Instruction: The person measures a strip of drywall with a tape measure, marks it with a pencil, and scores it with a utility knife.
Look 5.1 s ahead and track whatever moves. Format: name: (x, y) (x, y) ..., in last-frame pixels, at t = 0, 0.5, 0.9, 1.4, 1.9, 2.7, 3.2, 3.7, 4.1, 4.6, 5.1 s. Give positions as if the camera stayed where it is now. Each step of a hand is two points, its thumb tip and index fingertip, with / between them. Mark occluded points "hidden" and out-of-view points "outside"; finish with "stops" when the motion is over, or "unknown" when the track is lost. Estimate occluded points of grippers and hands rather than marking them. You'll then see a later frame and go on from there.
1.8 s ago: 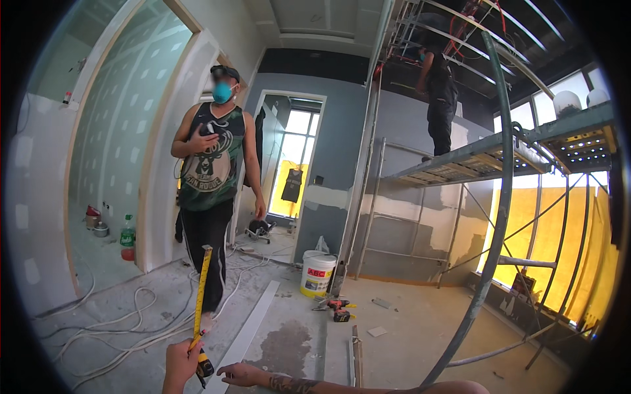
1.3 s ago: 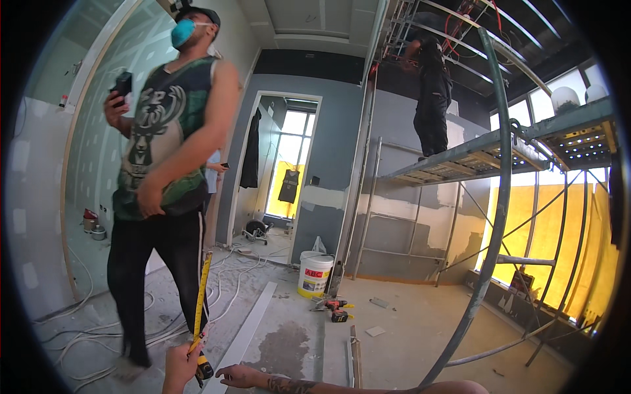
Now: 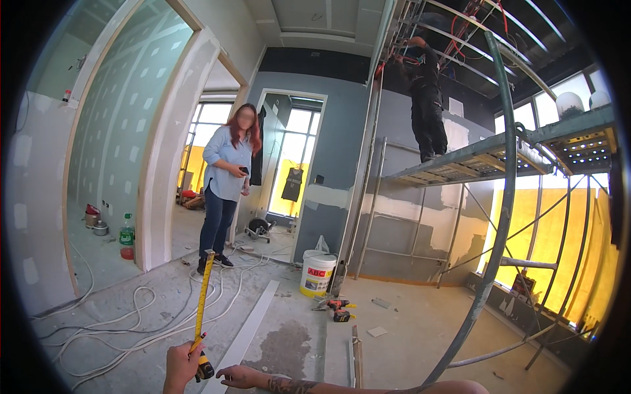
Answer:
yellow and black tape measure: (204, 368) (205, 370) (206, 377) (215, 384) (213, 379) (208, 370) (205, 381) (187, 382) (199, 369) (199, 366) (197, 371)
yellow pencil: (196, 344) (199, 343) (208, 350) (216, 361) (214, 356) (210, 352) (209, 350) (188, 352) (201, 352) stops
left hand: (201, 345)/(199, 346) (203, 345)/(199, 349) (211, 353)/(206, 355) (219, 366)/(214, 365) (216, 362)/(212, 362) (211, 358)/(208, 361) (208, 355)/(206, 356) (190, 355)/(187, 359) (202, 357)/(200, 361) (201, 355)/(200, 358) (200, 355)/(199, 356)
right hand: (225, 380)/(219, 375) (225, 381)/(220, 375) (225, 383)/(220, 377) (227, 375)/(230, 373) (228, 389)/(229, 385) stops

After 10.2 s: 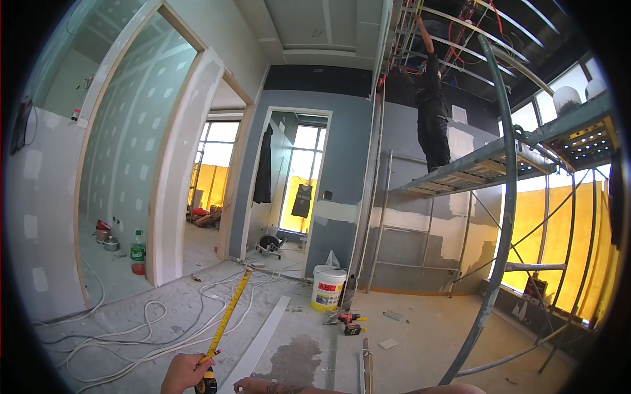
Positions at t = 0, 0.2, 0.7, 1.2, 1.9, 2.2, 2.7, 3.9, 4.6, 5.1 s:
yellow and black tape measure: (207, 383) (206, 383) (207, 383) (208, 384) (200, 379) (191, 374) (228, 383) outside outside outside
yellow pencil: (209, 358) (209, 357) (211, 358) (212, 358) (181, 343) hidden hidden outside hidden hidden
right hand: outside/(239, 392) (239, 393)/(239, 392) (239, 393)/(238, 391) outside/(238, 391) (191, 359)/(182, 344) (192, 378)/(185, 361) (225, 390)/(218, 378) outside/(170, 384) outside outside

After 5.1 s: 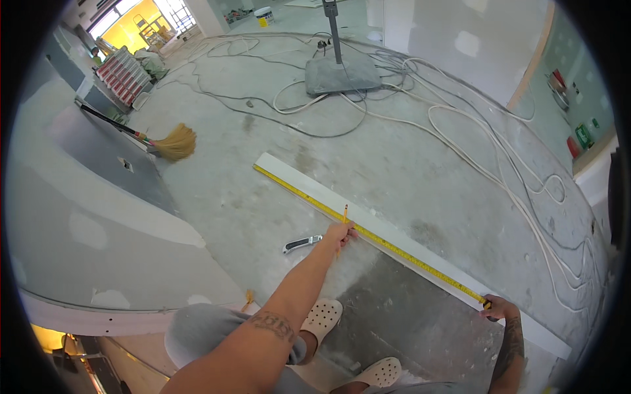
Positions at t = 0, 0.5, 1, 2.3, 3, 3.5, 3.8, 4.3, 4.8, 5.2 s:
yellow and black tape measure: (488, 306) (485, 311) (480, 309) (475, 297) (467, 295) (465, 295) (465, 295) (464, 296) (460, 294) (478, 311)
yellow pencil: (343, 223) (344, 224) (414, 263) (284, 180) (405, 212) (411, 267) (413, 270) (413, 272) (415, 295) (319, 215)
left hand: (355, 220)/(355, 226) (354, 222)/(352, 230) (402, 274)/(424, 247) (273, 185)/(293, 162) (421, 227)/(421, 222) (428, 267)/(428, 265) (429, 273)/(426, 272) (427, 274)/(425, 273) (420, 299)/(418, 300) (326, 211)/(331, 213)
right hand: (480, 315)/(483, 303) (477, 318)/(482, 304) (472, 320)/(476, 306) (466, 310)/(469, 297) (461, 296)/(463, 294) (467, 297)/(469, 294) (466, 296)/(468, 294) (466, 297)/(467, 294) (462, 292)/(467, 293) (467, 303)/(466, 309)

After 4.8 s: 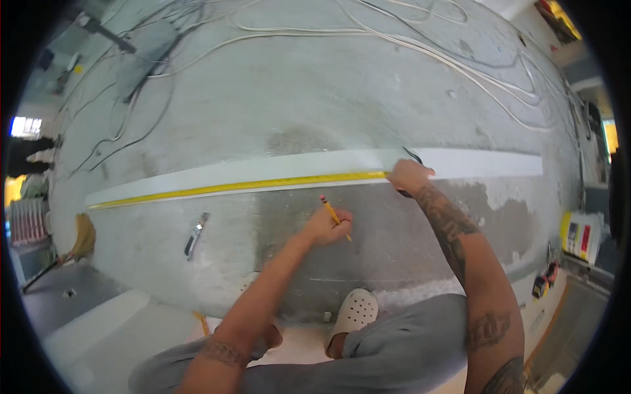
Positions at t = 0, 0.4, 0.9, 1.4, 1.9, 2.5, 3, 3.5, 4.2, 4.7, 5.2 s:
yellow and black tape measure: (397, 179) (424, 196) (423, 191) (427, 184) (406, 156) (402, 156) (402, 156) (403, 156) (423, 184) (421, 225) (393, 231)
yellow pencil: (335, 217) (195, 202) (185, 192) (187, 185) (283, 187) (306, 171) (310, 170) (309, 166) (219, 186) (192, 203) (189, 206)
left hand: (343, 217)/(342, 219) (196, 194)/(203, 191) (188, 183)/(193, 181) (195, 175)/(204, 173) (298, 167)/(302, 166) (332, 157)/(329, 159) (333, 158)/(329, 158) (334, 155)/(330, 157) (208, 191)/(214, 177) (188, 211)/(184, 207) (181, 217)/(178, 211)
right hand: (397, 176)/(405, 174) (408, 188)/(413, 195) (407, 183)/(411, 189) (412, 175)/(420, 182) (396, 149)/(409, 153) (397, 150)/(404, 153) (396, 150)/(404, 153) (396, 149)/(405, 151) (408, 172)/(419, 180) (414, 236)/(406, 213) (385, 248)/(371, 217)

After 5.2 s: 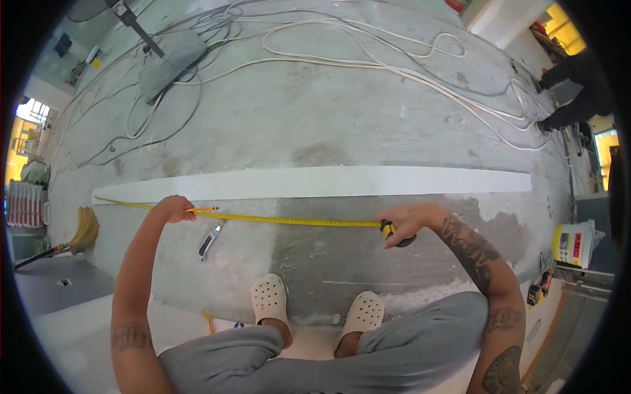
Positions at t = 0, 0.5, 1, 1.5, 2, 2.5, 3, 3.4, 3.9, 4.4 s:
yellow and black tape measure: (394, 232) (393, 234) (369, 218) (355, 159) (337, 181) (315, 173) (215, 252) (224, 276) hidden hidden
yellow pencil: (202, 210) (230, 220) (308, 169) (338, 121) (288, 124) (318, 148) (201, 240) (212, 268) hidden hidden
silver and black utility knife: (210, 240) (210, 240) (210, 240) (210, 240) (210, 240) (210, 240) (210, 240) (210, 240) (194, 213) (572, 228)
left hand: (193, 219)/(190, 213) (221, 231)/(219, 227) (302, 183)/(309, 172) (338, 116)/(336, 112) (286, 115)/(291, 113) (315, 154)/(315, 142) (218, 246)/(215, 244) (210, 274)/(195, 269) (191, 227)/(188, 226) (506, 227)/(479, 253)
right hand: (388, 246)/(375, 221) (382, 247)/(369, 225) (362, 231)/(349, 197) (353, 157)/(368, 125) (328, 172)/(345, 137) (321, 157)/(336, 143) (376, 175)/(368, 177) (353, 185)/(348, 185) (449, 224)/(438, 221) (485, 347)/(477, 341)

